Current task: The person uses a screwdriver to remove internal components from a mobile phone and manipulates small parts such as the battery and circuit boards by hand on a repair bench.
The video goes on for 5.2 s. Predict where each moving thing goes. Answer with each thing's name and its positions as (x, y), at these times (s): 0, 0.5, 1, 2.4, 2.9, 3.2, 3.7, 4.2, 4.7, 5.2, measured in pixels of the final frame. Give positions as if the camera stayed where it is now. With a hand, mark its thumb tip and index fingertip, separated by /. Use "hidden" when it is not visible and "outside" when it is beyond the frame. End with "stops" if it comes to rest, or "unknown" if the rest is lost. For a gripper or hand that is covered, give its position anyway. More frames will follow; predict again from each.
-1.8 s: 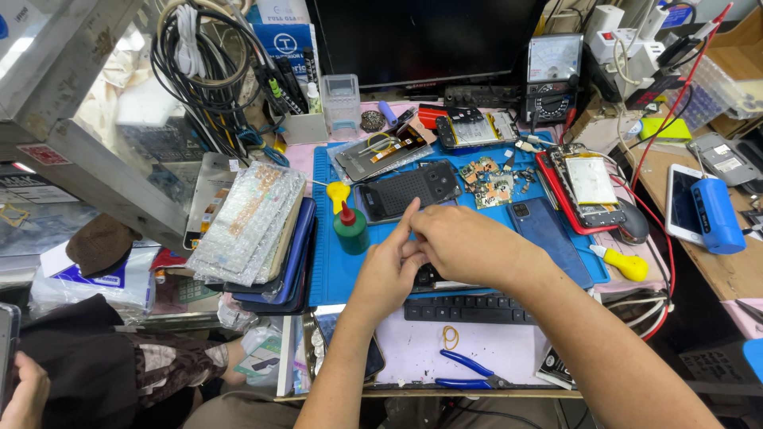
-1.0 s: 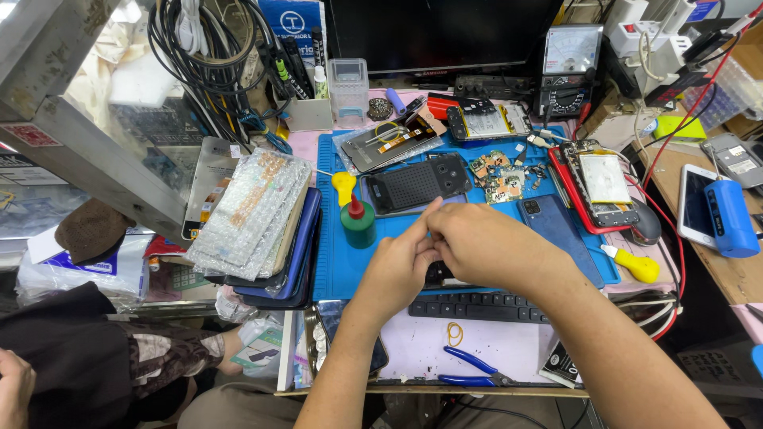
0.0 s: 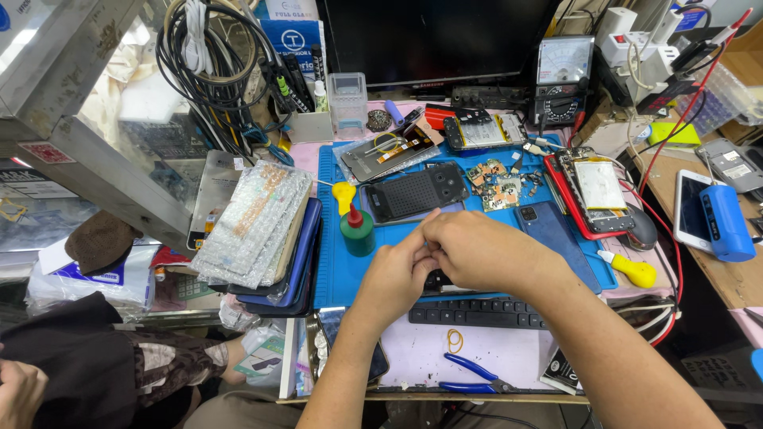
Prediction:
opened phone with exposed battery: (453, 286) (453, 286) (453, 286) (465, 267) (470, 265) (469, 265) (451, 274) stops
left hand: (433, 260)/(438, 210) (436, 261)/(425, 207) (413, 281)/(414, 258) (421, 269)/(419, 264) (441, 253)/(436, 242) (477, 216)/(478, 210) (393, 288)/(405, 279) (45, 376)/(55, 362) outside/(0, 368) outside
right hand: (440, 254)/(438, 251) (423, 258)/(432, 242) (439, 260)/(425, 249) (511, 331)/(488, 278) (510, 331)/(489, 278) (505, 331)/(491, 277) (495, 306)/(476, 275) (428, 239)/(427, 230) stops

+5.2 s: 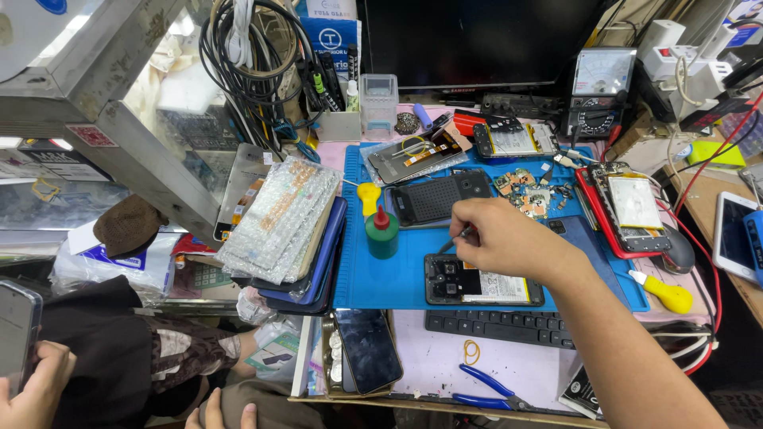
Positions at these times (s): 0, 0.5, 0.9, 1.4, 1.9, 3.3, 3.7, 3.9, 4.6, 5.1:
red-capped screwdriver: (454, 241) (433, 248) (442, 237) (440, 247) (448, 246) (441, 265) (441, 267) (440, 269) (440, 277) (439, 284)
left hand: (13, 354)/(23, 351) (22, 350)/(32, 342) (248, 398)/(241, 391) (246, 406)/(239, 397) (253, 407)/(245, 395) (260, 412)/(249, 394) stops
right hand: (459, 245)/(458, 236) (440, 259)/(418, 240) (441, 249)/(434, 233) (436, 249)/(440, 234) (440, 256)/(445, 243) (453, 269)/(448, 261) (451, 271)/(447, 265) (432, 278)/(436, 266) (435, 288)/(432, 274) (447, 289)/(447, 284)

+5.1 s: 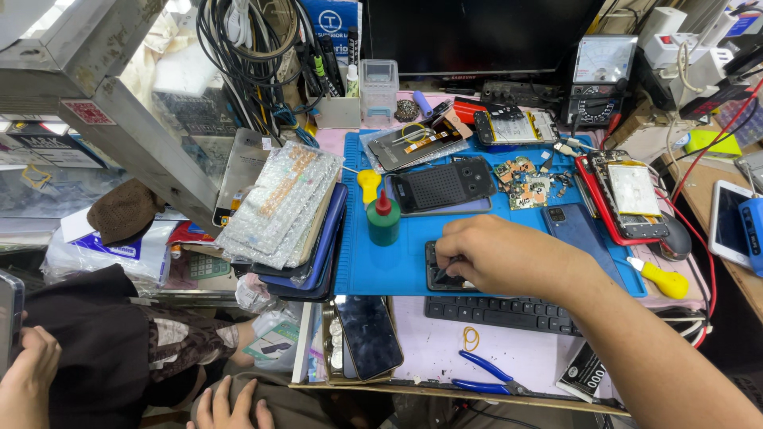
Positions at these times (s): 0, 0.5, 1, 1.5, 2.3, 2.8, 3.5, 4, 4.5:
red-capped screwdriver: (446, 269) (449, 268) hidden hidden (461, 269) (465, 272) (465, 273) (466, 274) (500, 255)
left hand: (261, 404)/(250, 385) (261, 404)/(250, 386) (260, 403)/(250, 384) (260, 402)/(249, 384) (260, 404)/(249, 385) (261, 403)/(250, 385) (260, 403)/(249, 385) (322, 390)/(331, 370) (444, 290)/(444, 283)
right hand: (454, 275)/(453, 270) (452, 279)/(454, 273) (445, 287)/(450, 285) (444, 283)/(437, 274) (463, 276)/(463, 266) (466, 277)/(468, 269) (462, 285)/(456, 275) (474, 292)/(464, 271) (510, 265)/(507, 254)

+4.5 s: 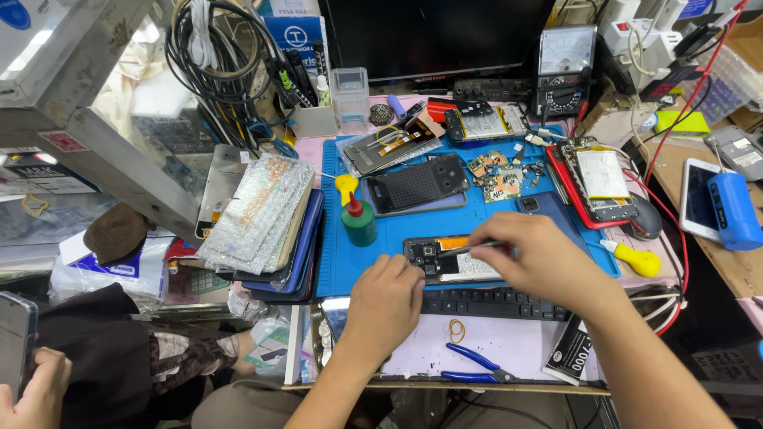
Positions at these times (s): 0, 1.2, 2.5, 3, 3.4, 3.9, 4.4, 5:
opened phone with exposed battery: (457, 261) (483, 254) (465, 257) (481, 257) (479, 256) (464, 258) (468, 260) (473, 256)
red-capped screwdriver: (470, 248) hidden hidden hidden hidden (508, 332) (510, 336) (514, 330)
left hand: (421, 286)/(420, 279) (488, 211)/(491, 210) (408, 281)/(408, 273) (461, 230)/(464, 219) (468, 215)/(468, 210) (407, 271)/(407, 267) (404, 273)/(406, 260) (410, 265)/(403, 258)
right hand: (479, 258)/(477, 247) (510, 327)/(490, 265) (505, 333)/(483, 265) (510, 330)/(484, 265) stops

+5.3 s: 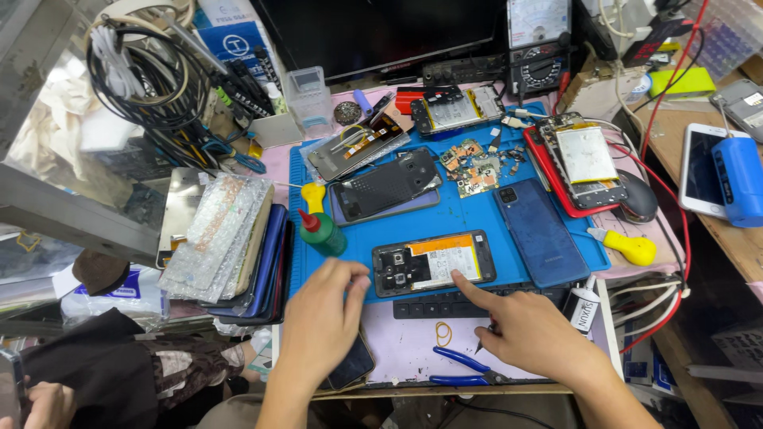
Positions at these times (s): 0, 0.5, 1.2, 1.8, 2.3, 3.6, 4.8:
opened phone with exposed battery: (433, 263) (417, 276) (417, 276) (421, 276) (429, 267) (440, 265) (432, 267)
red-capped screwdriver: (486, 336) (479, 374) (426, 385) (458, 283) (460, 301) (465, 300) (503, 205)
left hand: (364, 288)/(362, 277) (289, 335)/(375, 295) (367, 407)/(396, 355) (372, 273)/(370, 272) (371, 269)/(369, 258) (422, 218)/(418, 213) (371, 262)/(371, 255)
right hand: (480, 332)/(450, 267) (464, 370)/(462, 372) (406, 398)/(416, 398) (450, 305)/(452, 270) (469, 306)/(456, 276) (475, 304)/(459, 276) (495, 220)/(502, 199)

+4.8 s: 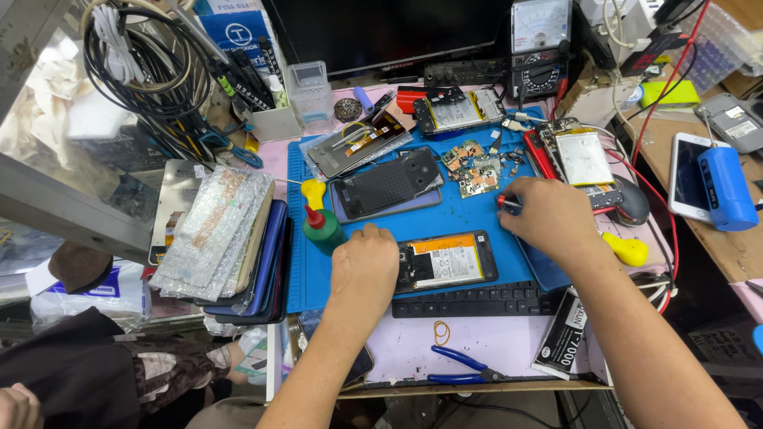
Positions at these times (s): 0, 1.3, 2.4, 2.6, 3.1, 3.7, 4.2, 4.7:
red-capped screwdriver: (509, 203) (482, 211) (481, 271) stops
left hand: (378, 257)/(378, 250) (381, 257)/(380, 246) (375, 252)/(372, 246) (381, 247)/(377, 243) (379, 252)/(373, 249) (375, 285)/(377, 276) (376, 278)/(374, 270) (374, 274)/(367, 271)
right hand: (502, 217)/(508, 197) (469, 228)/(473, 213) (483, 278)/(470, 257) (477, 280)/(471, 260) stops

